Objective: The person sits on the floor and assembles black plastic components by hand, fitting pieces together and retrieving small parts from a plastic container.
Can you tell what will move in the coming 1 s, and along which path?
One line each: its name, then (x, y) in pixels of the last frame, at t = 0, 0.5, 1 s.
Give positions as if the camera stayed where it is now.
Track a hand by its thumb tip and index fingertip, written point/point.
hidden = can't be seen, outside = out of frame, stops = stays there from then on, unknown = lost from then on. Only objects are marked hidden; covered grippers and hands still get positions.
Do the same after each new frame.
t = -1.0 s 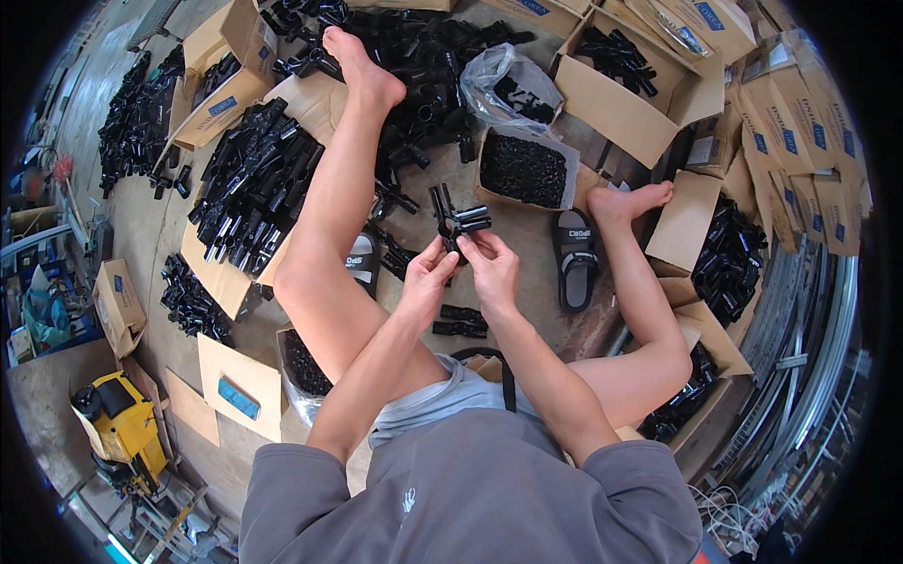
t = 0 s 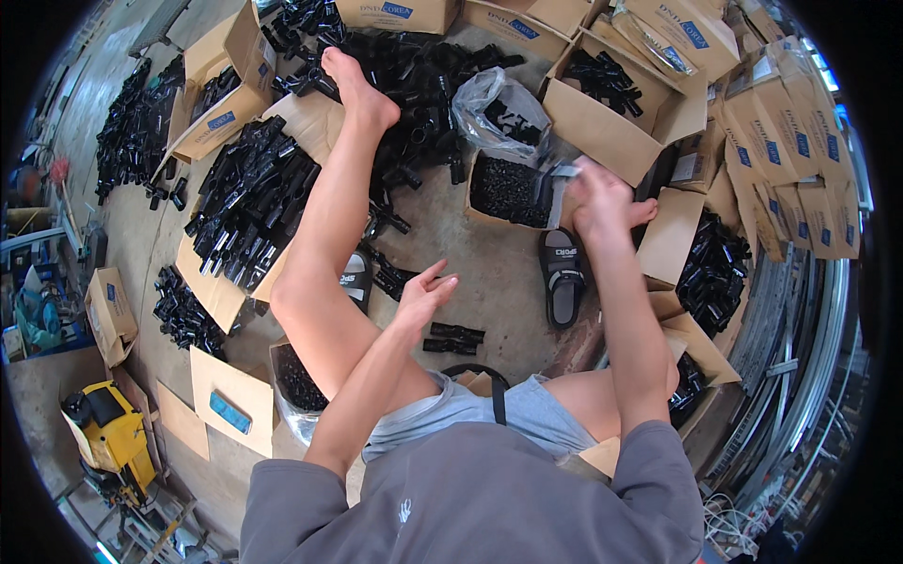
left hand: (453, 280)/(444, 263) (421, 267)/(419, 262) (418, 285)/(422, 277)
right hand: (584, 163)/(578, 170) (531, 244)/(519, 250) (456, 344)/(463, 331)

